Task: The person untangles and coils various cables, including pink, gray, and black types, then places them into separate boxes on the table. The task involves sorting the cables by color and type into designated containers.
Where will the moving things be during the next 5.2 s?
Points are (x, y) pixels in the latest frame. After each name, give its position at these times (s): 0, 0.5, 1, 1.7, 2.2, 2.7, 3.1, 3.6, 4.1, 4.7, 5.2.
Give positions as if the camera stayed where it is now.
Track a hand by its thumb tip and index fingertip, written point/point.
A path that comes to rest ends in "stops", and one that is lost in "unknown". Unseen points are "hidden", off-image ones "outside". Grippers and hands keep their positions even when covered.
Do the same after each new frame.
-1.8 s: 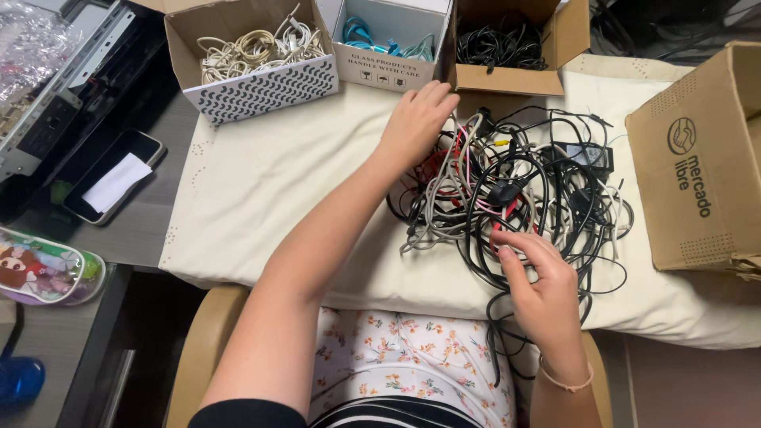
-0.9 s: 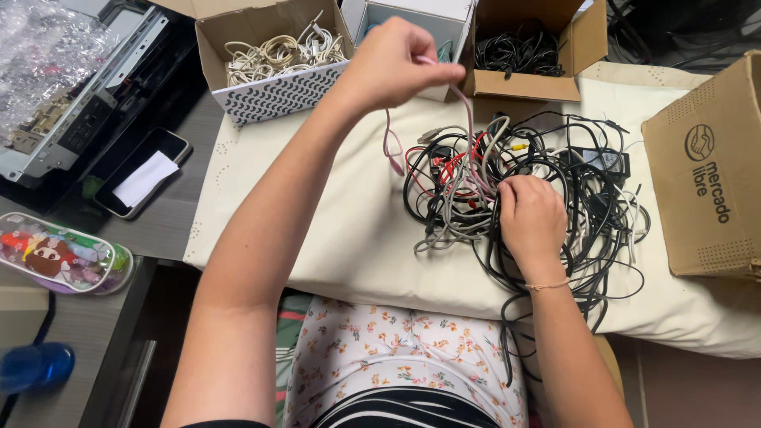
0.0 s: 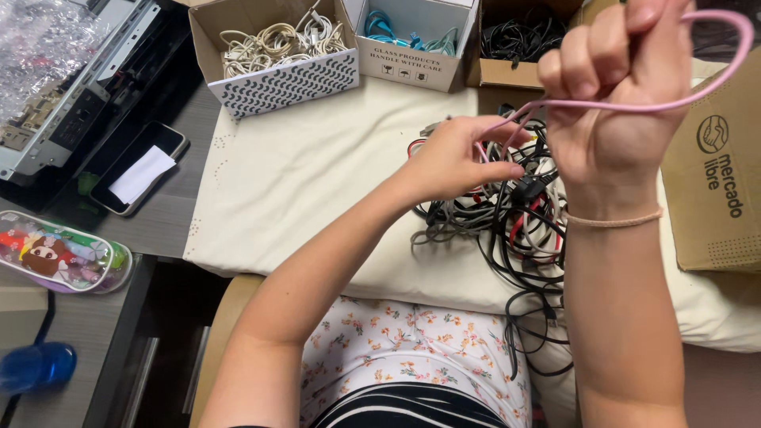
pink USB cable: (583, 106) (564, 98) (513, 171) (493, 212) (566, 225) (501, 230) (481, 191) (506, 213) (492, 166) (528, 196) (487, 133)
left hand: (518, 168)/(524, 142) (402, 136)/(416, 133) (334, 161)/(347, 161) (432, 162)/(429, 194) (424, 157)/(455, 159) (505, 205)/(491, 233) (472, 167)/(504, 170) (506, 189)/(490, 216) (473, 150)/(499, 149) (525, 188)/(508, 227) (477, 120)/(509, 123)

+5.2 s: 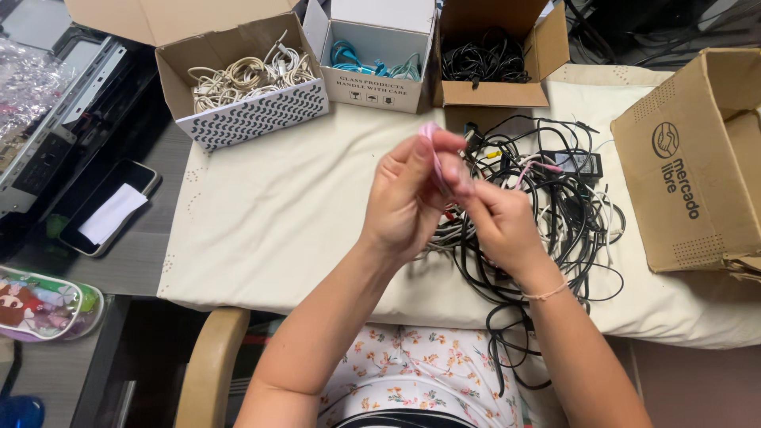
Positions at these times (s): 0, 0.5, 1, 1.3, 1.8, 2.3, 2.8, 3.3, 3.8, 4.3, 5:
pink USB cable: (435, 160) (489, 201) (432, 146) (450, 158) (480, 205) (469, 183) (455, 171) (449, 185) (452, 188) (453, 188) (441, 181)
left hand: (430, 146)/(462, 146) (484, 201)/(478, 235) (422, 138)/(448, 140) (458, 164)/(462, 174) (477, 202)/(460, 236) (461, 178)/(458, 210) (461, 172)/(453, 191) (466, 168)/(455, 197) (457, 181)/(460, 177) (457, 182)/(453, 187) (437, 170)/(440, 182)
right hand: (466, 193)/(453, 200) (490, 208)/(496, 209) (462, 198)/(450, 199) (478, 228)/(465, 226) (498, 210)/(495, 204) (474, 200)/(478, 166) (469, 176)/(460, 159) (461, 183)/(457, 156) (465, 193)/(471, 166) (457, 186)/(465, 181) (469, 194)/(479, 192)

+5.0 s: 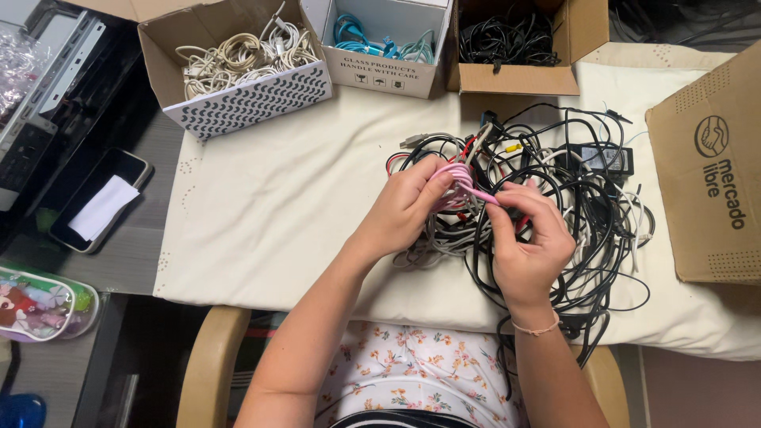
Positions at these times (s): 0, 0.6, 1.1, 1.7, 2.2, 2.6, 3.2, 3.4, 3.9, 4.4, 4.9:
pink USB cable: (455, 187) (362, 179) (239, 156) (227, 149) (229, 144) (229, 140) (231, 147) (223, 148) (207, 147) (225, 135) (231, 135)
left hand: (452, 175)/(454, 187) (347, 165)/(359, 169) (225, 157)/(219, 152) (206, 147)/(206, 141) (228, 152)/(228, 139) (246, 159)/(245, 147) (237, 163)/(221, 146) (227, 163)/(195, 138) (204, 161)/(190, 143) (243, 158)/(242, 148) (251, 161)/(244, 153)
right hand: (487, 201)/(499, 200) (370, 189)/(370, 167) (250, 155)/(253, 150) (244, 141)/(254, 138) (255, 146)/(250, 140) (248, 144)/(249, 142) (253, 139)/(247, 130) (249, 138)/(243, 130) (263, 138)/(258, 129) (248, 139)/(246, 128) (243, 140)/(245, 137)

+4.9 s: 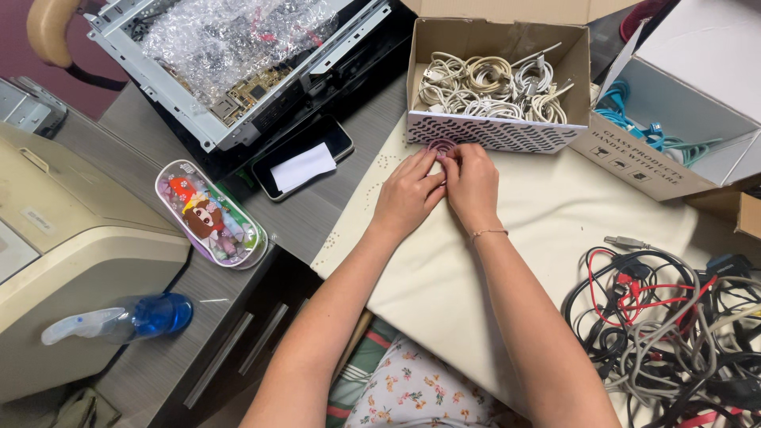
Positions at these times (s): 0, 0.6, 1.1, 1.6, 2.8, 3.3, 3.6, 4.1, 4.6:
pink USB cable: (442, 151) (440, 159) (440, 159) (433, 163) (448, 177) stops
gray cable: (660, 333) (660, 333) (660, 333) (660, 333) (660, 333) (678, 331) (660, 333) outside outside
left hand: (447, 184)/(444, 173) (448, 181)/(437, 172) (446, 181)/(438, 162) (449, 184)/(424, 144) (545, 253)/(538, 251) (712, 306)/(730, 293) (620, 266)/(600, 245) outside outside
right hand: (446, 159)/(450, 157) (471, 160)/(476, 159) (465, 163)/(469, 149) (472, 225)/(508, 194) outside (735, 372)/(730, 363) outside outside outside

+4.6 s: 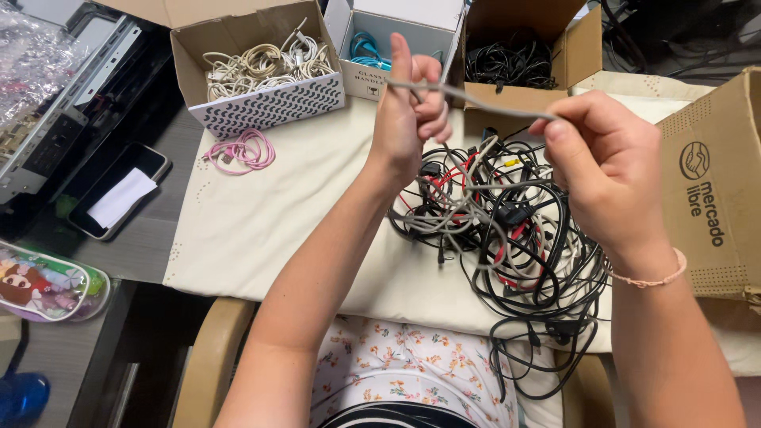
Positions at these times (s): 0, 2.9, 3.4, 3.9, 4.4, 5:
gray cable: (476, 105) (538, 167) (511, 207) (477, 179) (468, 169) (495, 194)
left hand: (396, 42)/(436, 81) (528, 257)/(529, 153) (408, 274)/(390, 297) (463, 177)/(504, 186) (481, 121)/(487, 113) (499, 171)/(526, 183)
right hand: (540, 129)/(529, 121) outside (718, 144)/(715, 136) (494, 175)/(477, 187) (494, 192)/(495, 198) (523, 167)/(511, 177)

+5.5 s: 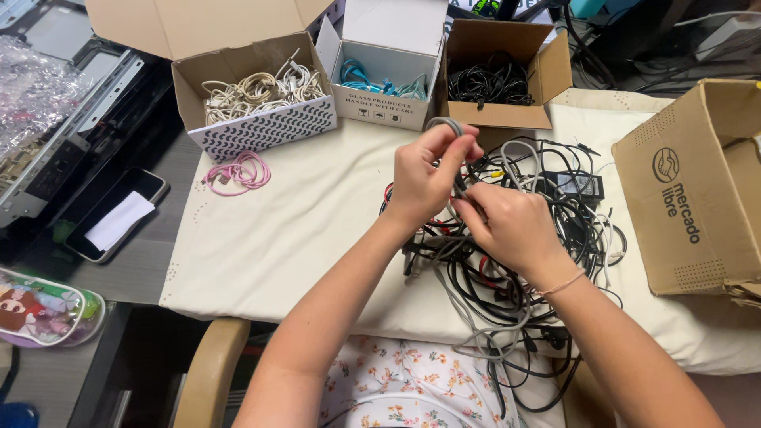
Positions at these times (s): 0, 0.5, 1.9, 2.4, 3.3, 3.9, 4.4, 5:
gray cable: (454, 155) (471, 211) (466, 150) (467, 150) (481, 228) (429, 176) (448, 195) (456, 235)
left hand: (474, 139)/(480, 135) (474, 187)/(464, 224) (497, 168)/(479, 172) (500, 171)/(481, 175) (474, 227)/(450, 257) (419, 150)/(434, 145) (462, 205)/(444, 208) (451, 215)/(436, 248)
right hand: (462, 202)/(471, 202) (483, 195)/(521, 189) (445, 225)/(438, 218) (472, 222)/(459, 197) (494, 204)/(533, 217) (446, 231)/(439, 249) (462, 263)/(458, 262) (467, 216)/(478, 213)

